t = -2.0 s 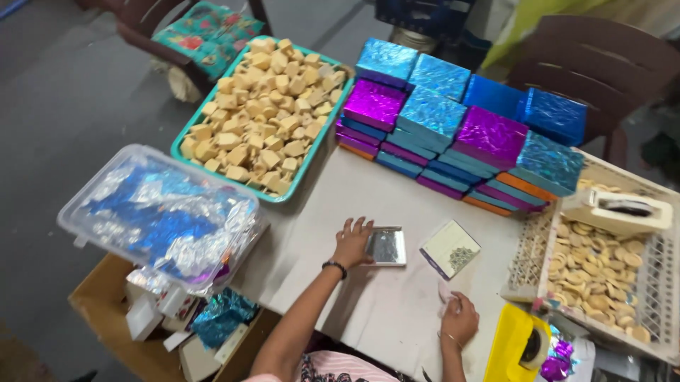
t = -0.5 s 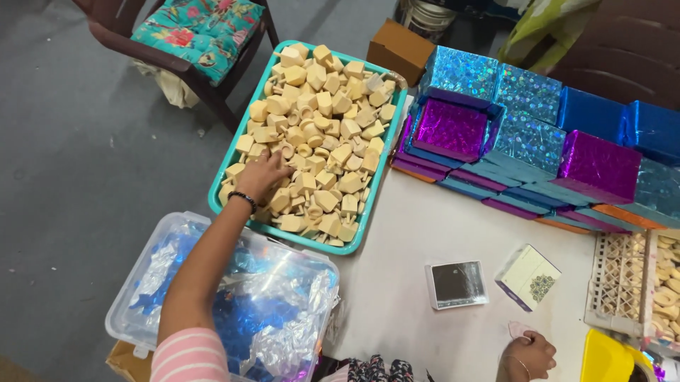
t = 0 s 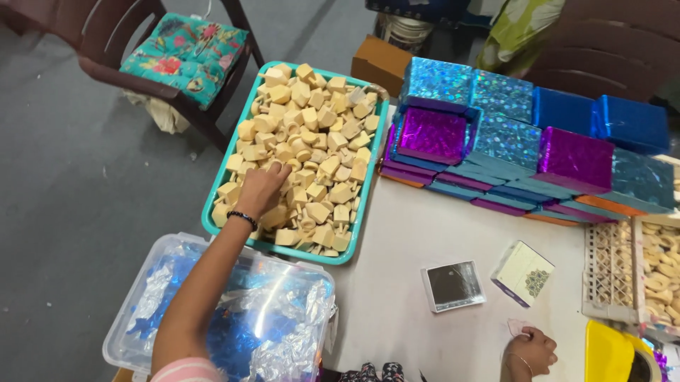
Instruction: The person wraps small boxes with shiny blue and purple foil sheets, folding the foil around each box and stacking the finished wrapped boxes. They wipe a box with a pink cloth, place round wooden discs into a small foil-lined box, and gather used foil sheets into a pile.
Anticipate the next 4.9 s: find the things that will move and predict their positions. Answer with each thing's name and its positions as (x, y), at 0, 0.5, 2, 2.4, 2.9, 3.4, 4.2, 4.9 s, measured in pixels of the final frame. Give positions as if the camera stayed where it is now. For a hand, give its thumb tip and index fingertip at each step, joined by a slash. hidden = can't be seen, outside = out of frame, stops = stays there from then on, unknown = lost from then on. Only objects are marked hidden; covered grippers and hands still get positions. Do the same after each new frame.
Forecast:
pink cloth: (517, 328) hidden (530, 257) (509, 289) (476, 299) (474, 298) (487, 307) (491, 299)
wooden spinning top: hidden hidden (500, 288) (484, 282) hidden hidden hidden hidden
wooden spinning top: hidden hidden (478, 295) (463, 292) (459, 296) (456, 300) (474, 310) (476, 314)
left hand: (275, 187)/(287, 173) (325, 208)/(326, 208) (501, 290)/(485, 282) (489, 289)/(472, 280) (463, 286)/(467, 277) (476, 300)/(474, 293) (496, 313)/(482, 301) (489, 320)/(491, 308)
right hand: (523, 335)/(523, 331) (479, 338)/(470, 329) (533, 272)/(529, 269) (534, 269)/(526, 264) (495, 286)/(483, 278) (495, 283)/(478, 272) (512, 291)/(493, 282) (509, 298)/(495, 282)

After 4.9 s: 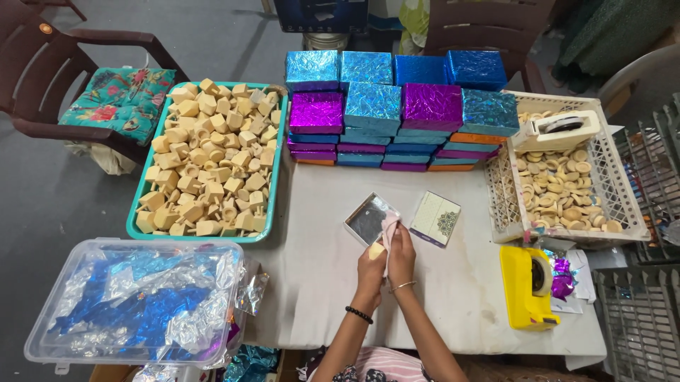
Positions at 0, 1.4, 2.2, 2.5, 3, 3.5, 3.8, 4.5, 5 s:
pink cloth: (389, 236) (404, 263) (410, 262) (417, 265) (443, 266) (460, 282) (444, 262) (386, 241) (392, 232)
wooden spinning top: hidden (398, 259) (401, 277) (395, 265) (387, 241) (381, 220) (377, 208) stops
wooden spinning top: (376, 250) (383, 263) (382, 272) (384, 265) (371, 240) (359, 217) (352, 205) (369, 223) (384, 239)
left hand: (385, 251)/(390, 243) (402, 270)/(393, 257) (399, 274)/(400, 274) (399, 276)/(388, 265) (369, 219)/(372, 209) (364, 216)/(374, 201) (364, 211)/(353, 204) (399, 255)/(397, 240) (388, 251)/(386, 238)
right hand: (400, 230)/(392, 221) (405, 238)/(394, 240) (409, 238)/(398, 235) (430, 237)/(424, 233) (461, 249)/(459, 241) (486, 264)/(479, 257) (466, 248)/(462, 242) (386, 223)/(379, 215) (398, 203)/(388, 203)

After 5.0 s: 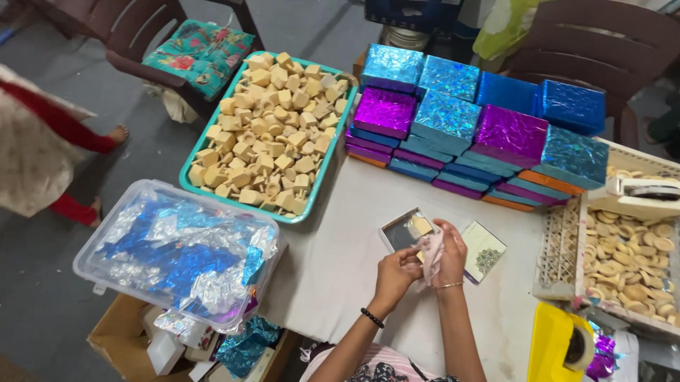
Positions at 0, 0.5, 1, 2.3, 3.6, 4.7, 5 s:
pink cloth: (431, 253) (429, 254) (428, 266) (428, 271) (405, 286) (429, 296) (428, 294)
wooden spinning top: (421, 257) (421, 260) hidden hidden (410, 250) (417, 283) (414, 283)
left hand: (422, 270)/(423, 256) (422, 264)/(424, 267) (425, 275)/(424, 276) (417, 282)/(418, 284) (400, 281)/(402, 287) (420, 297)/(415, 274) (420, 298)/(411, 274)
right hand: (447, 225)/(436, 222) (436, 230)/(432, 226) (434, 238)/(425, 236) (423, 255)/(423, 250) (421, 250)/(408, 250) (428, 264)/(421, 274) (428, 265)/(425, 274)

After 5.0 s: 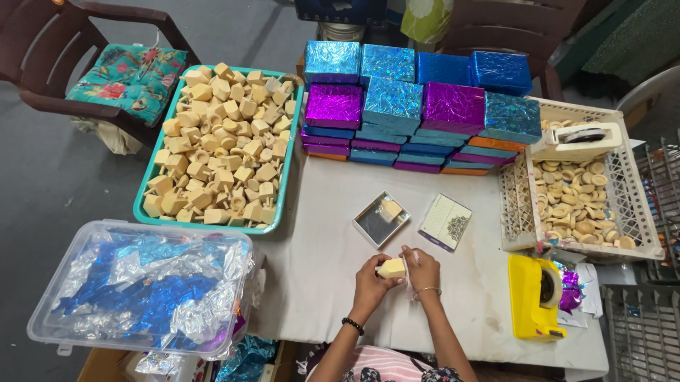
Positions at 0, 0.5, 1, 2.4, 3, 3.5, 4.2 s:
small foil-lined box: (381, 220) (381, 220) (381, 220) (341, 218) (339, 206) stops
cream patterned box lid: (445, 222) (445, 222) (445, 222) (445, 222) (445, 222) (488, 202) (484, 207)
pink cloth: (409, 276) (446, 282) (473, 277) (497, 269) stops
wooden spinning top: (392, 268) (371, 253) (376, 216) (337, 224) (335, 218) stops
handful of round wooden discs: hidden hidden hidden hidden hidden (594, 204) (435, 236)
left hand: (402, 281)/(390, 260) (374, 259)/(365, 248) (384, 220)/(364, 216) (337, 221)/(319, 225) (389, 214)/(366, 206) (473, 215)/(460, 204) (396, 255)/(385, 239)
right hand: (403, 248)/(402, 257) (453, 248)/(447, 253) (481, 251)/(478, 250) (563, 209)/(561, 196) (535, 236)/(532, 214) (569, 200)/(576, 195) (420, 245)/(425, 237)

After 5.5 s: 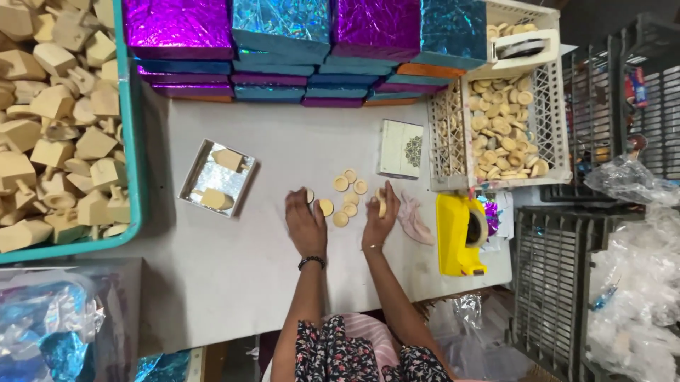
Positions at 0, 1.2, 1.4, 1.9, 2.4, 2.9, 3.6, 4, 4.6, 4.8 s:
left hand: (317, 202)/(303, 190) (317, 191)/(315, 180) (302, 199)/(303, 183) (329, 221)/(324, 200) (324, 208)/(320, 194) (327, 210)/(320, 195) (341, 226)/(331, 207) (347, 235)/(341, 221) (308, 202)/(301, 190) (305, 203)/(298, 191)
right hand: (376, 198)/(386, 183) (358, 185)/(355, 168) (365, 192)/(361, 177) (390, 171)/(384, 164) (339, 198)/(342, 190) (362, 188)/(366, 177) (362, 198)/(363, 188) (358, 216)/(363, 212) (367, 217)/(370, 204) (386, 223)/(388, 214)

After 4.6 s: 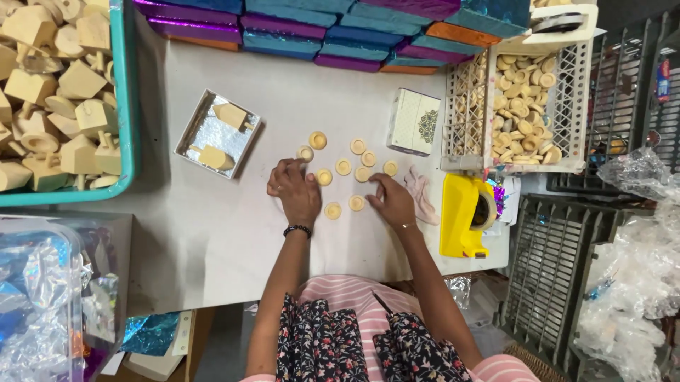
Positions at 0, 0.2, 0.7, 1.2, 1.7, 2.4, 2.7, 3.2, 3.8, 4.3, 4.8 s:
handful of round wooden discs: (348, 170) (348, 170) (348, 170) (344, 173) (345, 176) (335, 173) (324, 167) (324, 159) (318, 159) (341, 175) (342, 183)
left hand: (310, 173)/(303, 161) (307, 174)/(300, 162) (265, 196)/(247, 188) (265, 198)/(252, 190) (266, 198)/(255, 190) (265, 199)/(255, 191) (267, 201)/(258, 193) (266, 199)/(256, 191) (347, 206)/(316, 170) (353, 216)/(332, 177) (349, 219)/(345, 171)
right hand: (369, 196)/(373, 182) (388, 203)/(391, 195) (394, 206)/(395, 201) (358, 183)/(373, 168) (360, 176)/(361, 159) (324, 193)/(317, 177) (312, 176)/(306, 160) (304, 133)/(285, 111) (324, 170)/(322, 146) (345, 185)/(344, 165) (343, 194)/(349, 176)

